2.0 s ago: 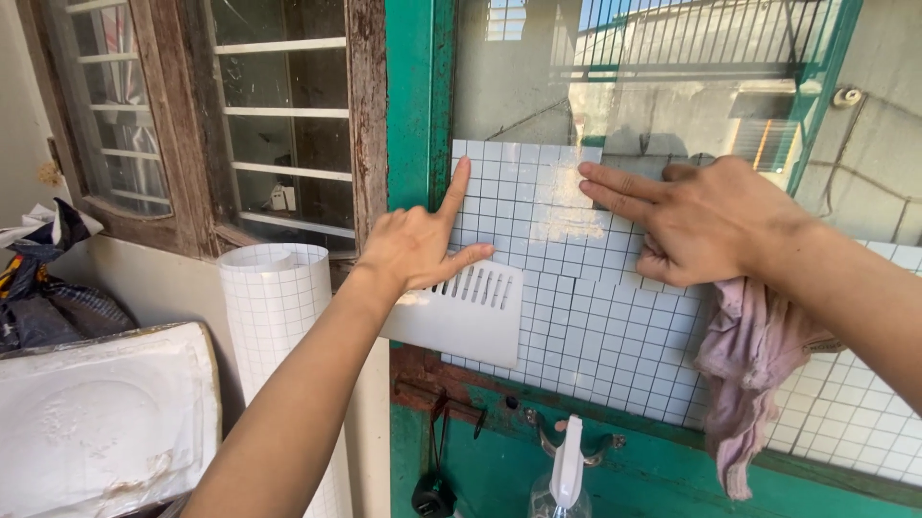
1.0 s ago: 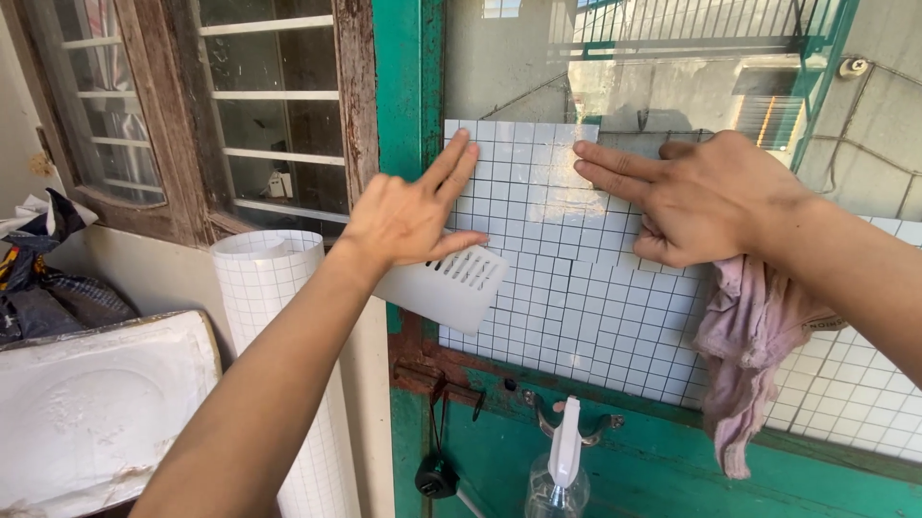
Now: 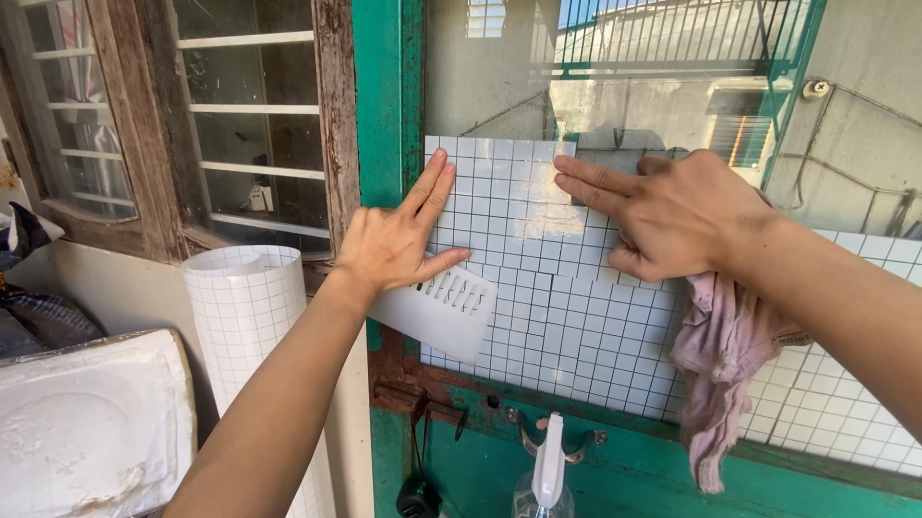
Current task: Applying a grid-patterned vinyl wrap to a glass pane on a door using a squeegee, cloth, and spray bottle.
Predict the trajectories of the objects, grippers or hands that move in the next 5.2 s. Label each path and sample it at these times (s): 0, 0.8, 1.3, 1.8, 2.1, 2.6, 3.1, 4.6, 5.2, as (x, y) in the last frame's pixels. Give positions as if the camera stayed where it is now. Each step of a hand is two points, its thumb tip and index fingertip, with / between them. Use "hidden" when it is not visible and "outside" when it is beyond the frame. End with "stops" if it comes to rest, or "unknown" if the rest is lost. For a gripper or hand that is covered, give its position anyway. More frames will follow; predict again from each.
white slotted plastic squeegee: (439, 311) (474, 332) (435, 312) (428, 267) (430, 267) (423, 269) outside outside (362, 314)
pink cloth: (723, 360) (717, 361) (718, 367) (718, 361) (714, 362) (600, 338) (585, 341) stops
clear spray bottle with white trigger: (546, 479) (546, 479) (546, 479) (546, 479) (546, 479) (546, 479) (546, 479) (473, 450) (365, 113)
grid-patterned vinyl piece: (498, 170) (496, 170) (494, 171) (494, 170) (498, 168) (492, 169) (472, 170) (480, 178) (481, 176)
left hand: (471, 255)/(453, 165) (515, 286)/(514, 192) (485, 265)/(501, 198) (460, 178)/(442, 135) (458, 176)/(448, 125) (449, 175)/(446, 155) outside/(506, 452) (488, 426)/(464, 391) (399, 150)/(387, 145)
right hand: (597, 262)/(560, 178) (593, 262)/(556, 173) (597, 260)/(556, 176) (600, 260)/(565, 183) (596, 241)/(566, 166) (540, 192)/(560, 134) (515, 185)/(536, 153) (518, 191)/(544, 155) (516, 191)/(545, 149)

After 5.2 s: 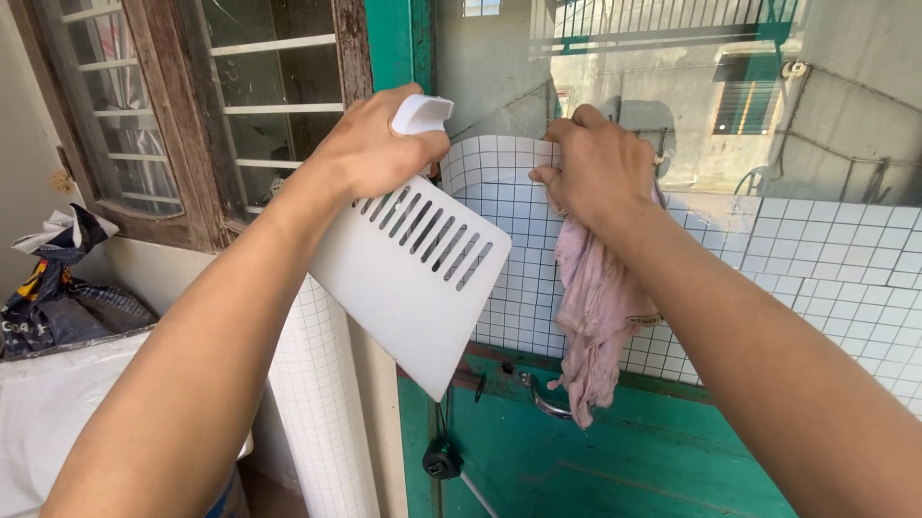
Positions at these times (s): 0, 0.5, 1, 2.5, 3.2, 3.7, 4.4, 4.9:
white slotted plastic squeegee: (408, 281) (474, 445) (510, 491) (461, 375) (504, 177) (436, 181) (431, 177) (458, 157)
pink cloth: (599, 305) (599, 311) (605, 308) (632, 339) (637, 337) stops
clear spray bottle with white trigger: (418, 127) (517, 326) (571, 425) (553, 447) stops
grid-patterned vinyl piece: (500, 163) (518, 160) (516, 163) (524, 163) (547, 157) (508, 154) stops
left hand: (434, 146)/(423, 142) (520, 344)/(521, 295) (589, 432)/(562, 389) (515, 336)/(505, 330) (477, 183)/(461, 149) (436, 176)/(404, 148) (425, 168)/(397, 143) (461, 168)/(442, 138)
right hand: (531, 174)/(556, 135) (534, 172)/(563, 128) (534, 175)/(552, 146) (575, 199)/(547, 154) (570, 198)/(556, 165) (576, 198)/(556, 165) stops

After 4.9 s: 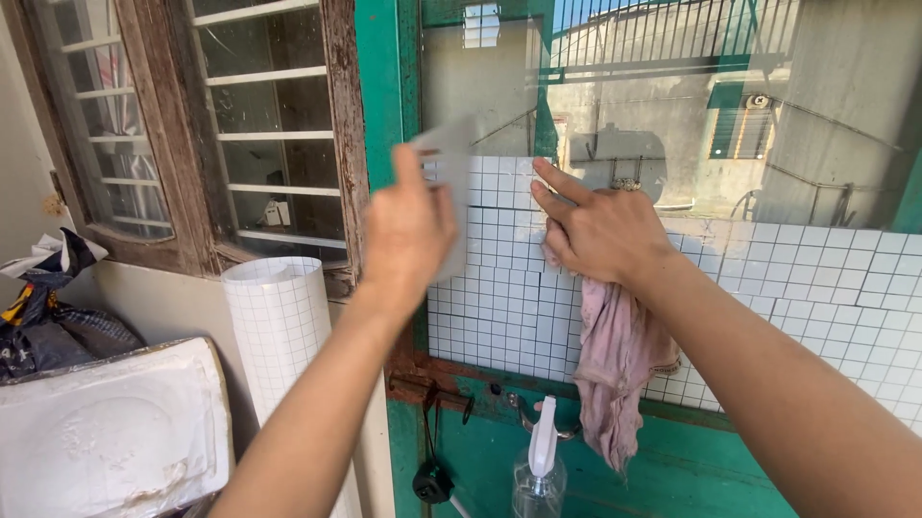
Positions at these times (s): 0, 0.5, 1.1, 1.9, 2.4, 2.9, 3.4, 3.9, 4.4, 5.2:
white slotted plastic squeegee: (439, 187) (398, 203) (528, 217) (527, 194) (476, 215) (474, 188) (416, 319) (424, 312) stops
pink cloth: (619, 363) (626, 367) (624, 369) (621, 367) (619, 366) (619, 370) (619, 369) (613, 364) (613, 363) (598, 363)
left hand: (442, 197)/(423, 170) (389, 201)/(368, 178) (552, 241)/(570, 220) (547, 210)/(579, 192) (498, 237)/(524, 217) (488, 203)/(509, 184) (447, 257)/(432, 196) (461, 257)/(434, 192) stops
right hand: (558, 226)/(534, 191) (556, 231)/(537, 201) (549, 254)/(576, 236) (547, 246)/(576, 244) (544, 244)/(550, 226) (554, 275)/(543, 224) (538, 280)/(517, 200) (534, 277)/(518, 199) (538, 275)/(523, 200) (523, 256)/(525, 200)

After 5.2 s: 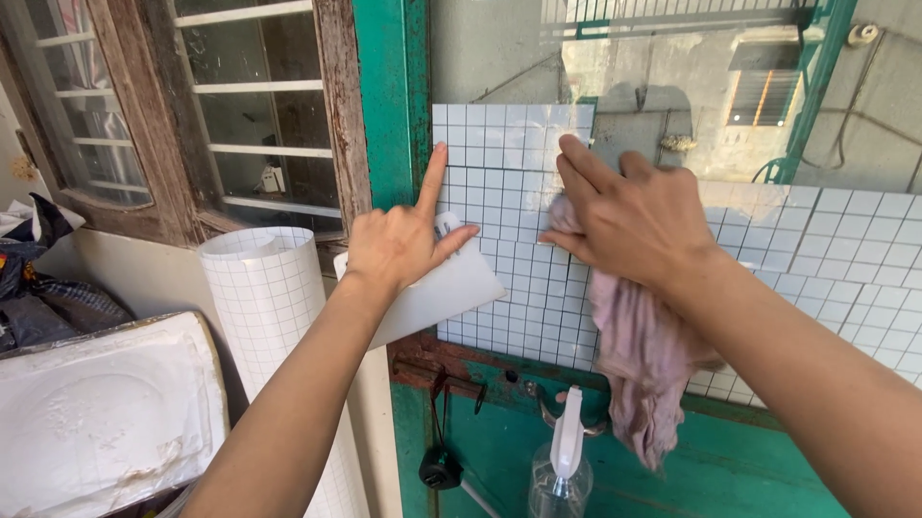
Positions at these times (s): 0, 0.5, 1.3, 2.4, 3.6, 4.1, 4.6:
white slotted plastic squeegee: (432, 288) (447, 280) (461, 280) stops
pink cloth: (645, 357) (624, 359) (624, 360) (622, 365) (642, 372) (676, 402) (780, 442)
grid-patterned vinyl piece: (752, 223) (752, 223) (752, 223) (752, 223) (752, 223) (752, 223) (725, 223)
left hand: (472, 230)/(441, 147) (506, 230)/(509, 152) (508, 213)/(452, 128) stops
right hand: (555, 226)/(562, 157) (537, 236)/(515, 161) (531, 246)/(558, 143) (530, 246)/(565, 141) (555, 255)/(582, 165) (610, 301)/(622, 216) (671, 325)/(677, 237)

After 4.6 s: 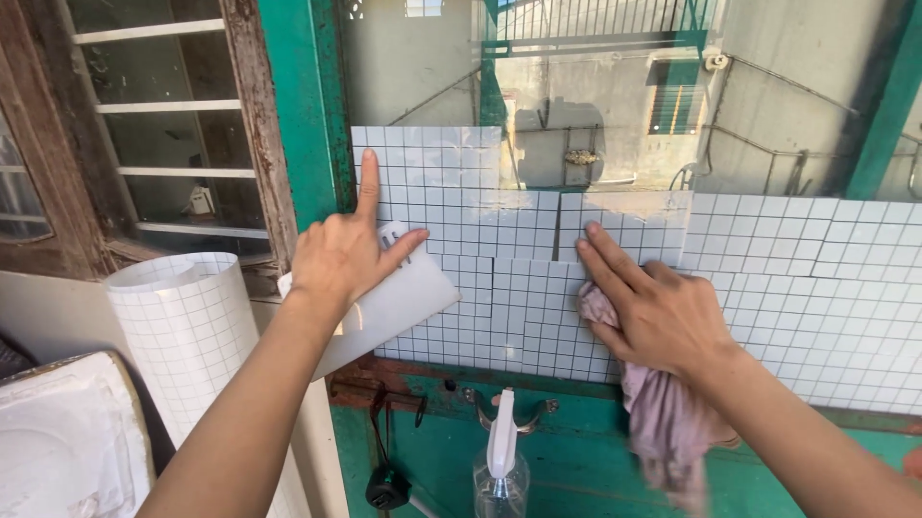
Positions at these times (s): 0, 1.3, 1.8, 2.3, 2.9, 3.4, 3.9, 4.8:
pink cloth: (670, 417) (653, 427) (675, 434) (675, 439) (671, 441) (675, 437) (677, 350) (694, 352)
right hand: (579, 322)/(578, 242) (582, 317)/(570, 245) (619, 330)/(630, 256) (619, 332)/(627, 257) (609, 335)/(609, 256) (628, 334)/(654, 255) (668, 211)/(693, 184) (648, 192)/(675, 192)

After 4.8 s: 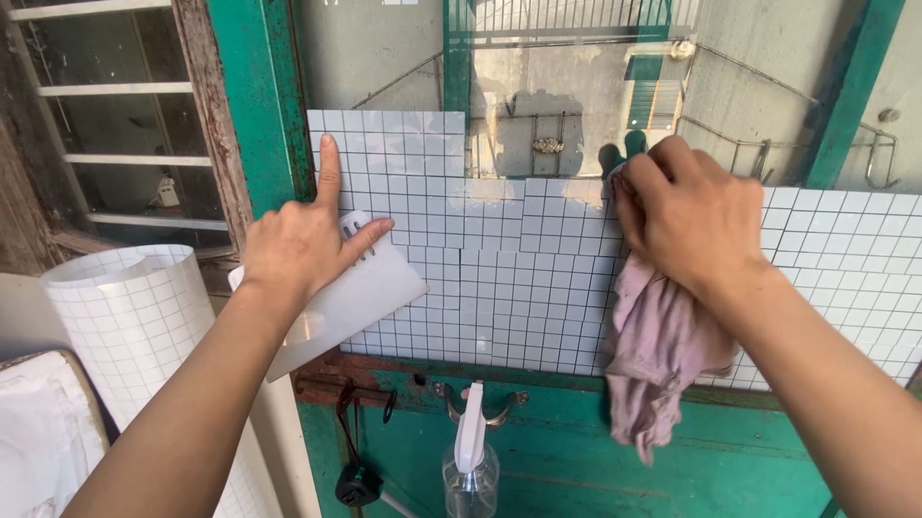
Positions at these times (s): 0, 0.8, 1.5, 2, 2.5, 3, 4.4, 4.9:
pink cloth: (660, 345) (636, 360) (626, 373) (615, 371) (612, 377) (542, 355) (537, 343) (457, 279)
grid-patterned vinyl piece: (576, 217) (565, 216) (559, 214) (562, 213) (561, 212) (611, 207) stops
right hand: (616, 182)/(643, 183) (542, 243)/(529, 211) (538, 269)/(500, 224) (526, 266)/(502, 213) (527, 267)/(501, 214) (449, 251)/(434, 150) (444, 224)/(467, 193) (387, 152)/(395, 153)

